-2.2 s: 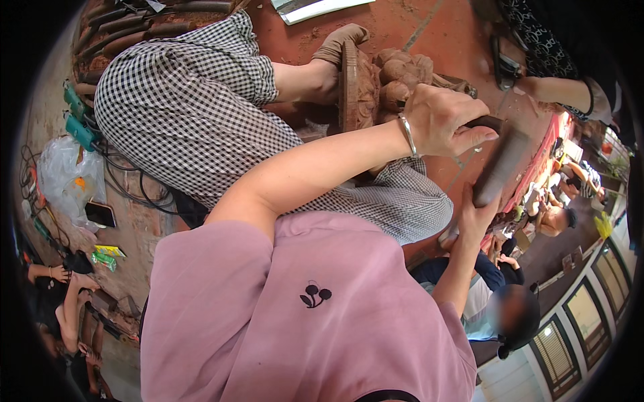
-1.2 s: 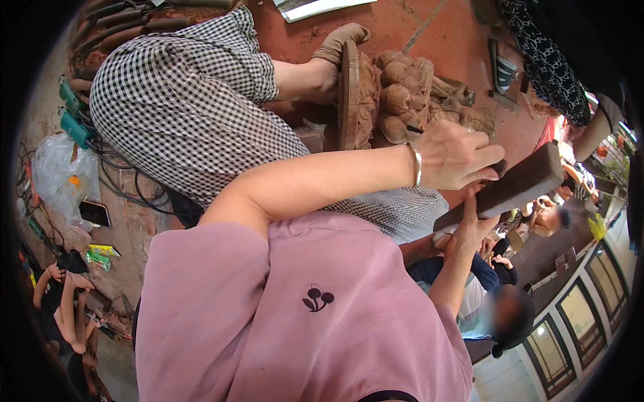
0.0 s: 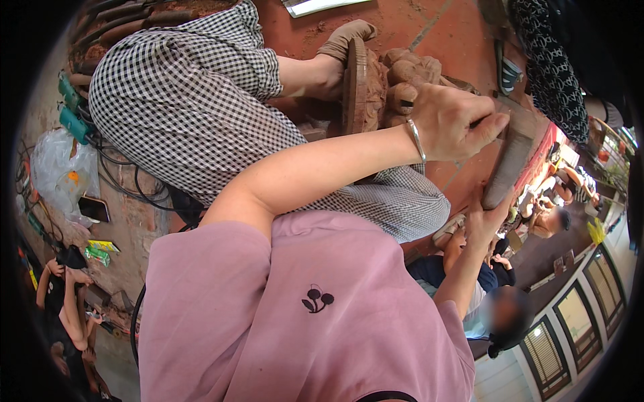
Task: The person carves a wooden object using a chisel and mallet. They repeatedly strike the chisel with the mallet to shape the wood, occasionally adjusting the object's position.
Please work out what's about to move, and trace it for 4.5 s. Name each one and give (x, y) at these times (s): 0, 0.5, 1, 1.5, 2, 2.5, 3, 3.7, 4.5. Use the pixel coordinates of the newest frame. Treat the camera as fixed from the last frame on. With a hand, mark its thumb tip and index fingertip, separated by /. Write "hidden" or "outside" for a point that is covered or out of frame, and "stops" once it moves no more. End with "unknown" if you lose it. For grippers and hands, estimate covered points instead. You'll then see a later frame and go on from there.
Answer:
wooden mallet: (510, 166) (524, 194) (513, 169) (505, 165) (492, 173) (506, 198) (460, 169) (424, 190) (425, 183)
dark-handled chisel: (459, 118) (459, 125) (458, 120) (463, 131) (453, 130) (459, 157) (413, 77) (393, 51) (371, 26)
carved wooden statue: (404, 88) (404, 88) (404, 88) (404, 88) (404, 88) (404, 88) (433, 118) (398, 87) (401, 88)
left hand: (502, 123)/(476, 125) (505, 140)/(477, 135) (500, 124)/(476, 125) (490, 130)/(468, 130) (481, 130)/(460, 129) (487, 164)/(459, 158) (417, 102)/(416, 66) (359, 56)/(372, 37) (367, 52)/(379, 34)
right hand: (481, 181)/(499, 173) (485, 187)/(508, 177) (483, 184)/(503, 174) (485, 185)/(501, 173) (475, 185)/(494, 177) (464, 197)/(478, 192) (436, 195)/(452, 188) (409, 195)/(410, 195) (409, 191)/(408, 192)

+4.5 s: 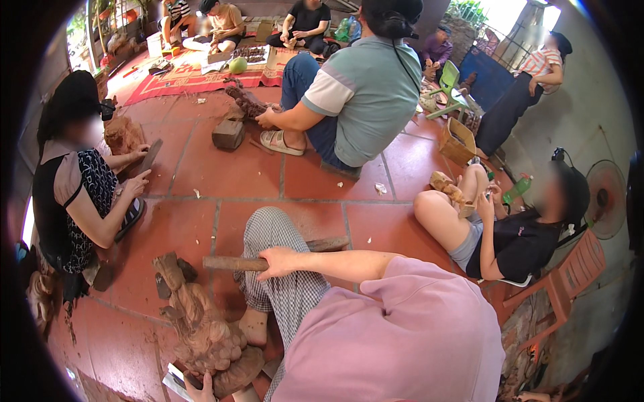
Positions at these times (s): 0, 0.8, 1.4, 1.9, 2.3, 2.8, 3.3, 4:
wooden mallet: (245, 264) (244, 264) (249, 264) (247, 264) (244, 261) (254, 283) (267, 289) outside
dark-handled chisel: (193, 380) (193, 379) (197, 378) (199, 376) (194, 376) (205, 337) (163, 315) (160, 310)
carved wooden statue: (204, 327) (204, 327) (202, 326) (201, 326) (200, 328) (190, 359) (210, 344) (209, 342)
left hand: (205, 373)/(191, 369) (201, 372)/(191, 371) (209, 371)/(198, 371) (213, 370)/(201, 371) (199, 369)/(197, 373) (210, 333)/(197, 329) (172, 317)/(167, 318) (165, 314)/(158, 313)
right hand: (259, 280)/(264, 264) (258, 280)/(266, 267) (261, 278)/(267, 264) (262, 277)/(269, 264) (263, 275)/(270, 262) (287, 281)/(257, 264) (285, 286)/(257, 282) outside

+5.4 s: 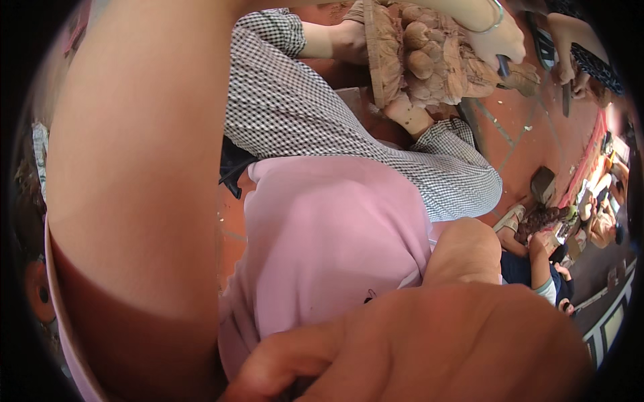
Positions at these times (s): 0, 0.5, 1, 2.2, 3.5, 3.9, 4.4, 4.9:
wooden mallet: hidden hidden hidden hidden (468, 119) (481, 127) (499, 152) (477, 108)
dark-handled chisel: (502, 64) (512, 89) (518, 98) (549, 148) (495, 153) (489, 147) (488, 138) (470, 97)
carved wooden statue: (440, 60) (440, 64) (441, 74) (491, 83) (446, 52) stops
left hand: (483, 66)/(488, 55) (486, 86)/(491, 74) (500, 104)/(504, 92) (518, 126)/(521, 112) (495, 170)/(496, 147) (488, 166)/(494, 142) (485, 149)/(496, 136) (473, 108)/(482, 94)
right hand: (430, 347)/(410, 307) (492, 294)/(469, 267) (464, 150)/(424, 134) (544, 331)/(546, 331) (460, 125)/(477, 118) (463, 129)/(479, 117) (495, 184)/(510, 174) (461, 151)/(489, 136)

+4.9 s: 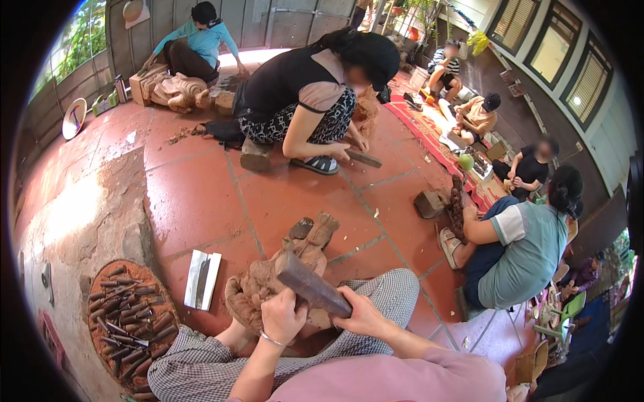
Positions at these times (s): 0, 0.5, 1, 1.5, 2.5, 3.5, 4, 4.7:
wooden mallet: (315, 288) (332, 287) (303, 284) (321, 292) (326, 279) (338, 291) (346, 289) (354, 278)
dark-handled chisel: (298, 301) (290, 292) (271, 286) (291, 294) (294, 305) (289, 305) stops
left hand: (306, 302)/(299, 294) (307, 287)/(299, 277) (292, 281)/(285, 282) (301, 292)/(301, 285) (300, 297)/(299, 303) (295, 294)/(298, 307) stops
right hand: (333, 318)/(333, 292) (343, 304)/(320, 300) (319, 327)/(323, 288) (323, 323)/(316, 300) (333, 311)/(339, 284) (331, 320)/(333, 305) (334, 318)/(337, 304) (331, 305)/(335, 299)

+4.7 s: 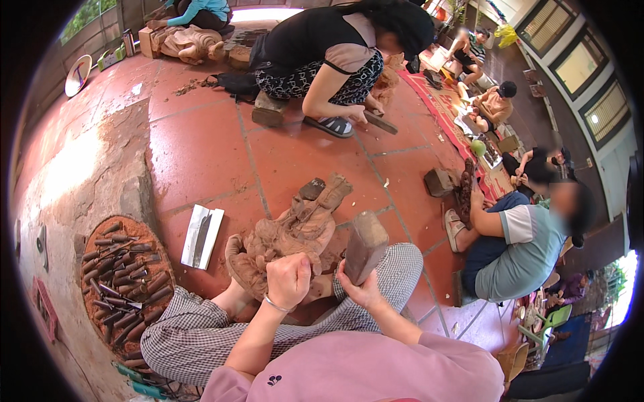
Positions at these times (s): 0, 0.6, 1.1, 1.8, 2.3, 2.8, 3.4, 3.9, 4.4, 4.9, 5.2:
wooden mallet: (364, 248) (349, 250) (351, 256) (350, 263) (342, 262) (346, 257) (365, 236) (363, 232) (391, 224) (380, 223) (386, 224)
dark-handled chisel: (296, 267) hidden hidden hidden hidden hidden (305, 269) (294, 254) (291, 254) (292, 254) (285, 254)
left hand: (307, 258)/(304, 270) (315, 265)/(313, 271) (307, 252)/(302, 265) (314, 257)/(306, 273) (310, 257)/(302, 273) (306, 257)/(300, 272) (333, 254)/(323, 263) (329, 236)/(315, 248) (320, 236)/(312, 250) (320, 236)/(315, 250) (303, 228)/(304, 244)
right hand: (337, 275)/(342, 268) (329, 279)/(334, 268) (334, 286)/(340, 274) (336, 293)/(342, 281) (329, 291)/(336, 278) (330, 288)/(337, 276) (348, 259)/(348, 246) (353, 253)/(352, 246) (355, 255)/(360, 237) stops

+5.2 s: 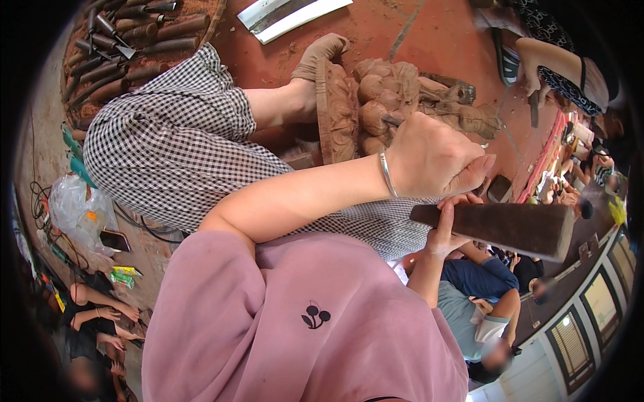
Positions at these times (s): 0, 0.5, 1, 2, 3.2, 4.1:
wooden mallet: (500, 226) (498, 204) (497, 215) (504, 211) (505, 187) (511, 175)
dark-handled chisel: (425, 147) (424, 144) (424, 143) (425, 146) (427, 136) (423, 124)
left hand: (485, 165)/(456, 167) (480, 174)/(456, 170) (485, 170)/(460, 170) (482, 173)/(456, 172) (489, 149)/(457, 155) (486, 113)/(455, 134)
right hand: (443, 203)/(466, 193) (447, 197)/(458, 192) (446, 200)/(462, 190) (453, 203)/(472, 193) (455, 198)/(468, 190) (460, 201)/(477, 189)

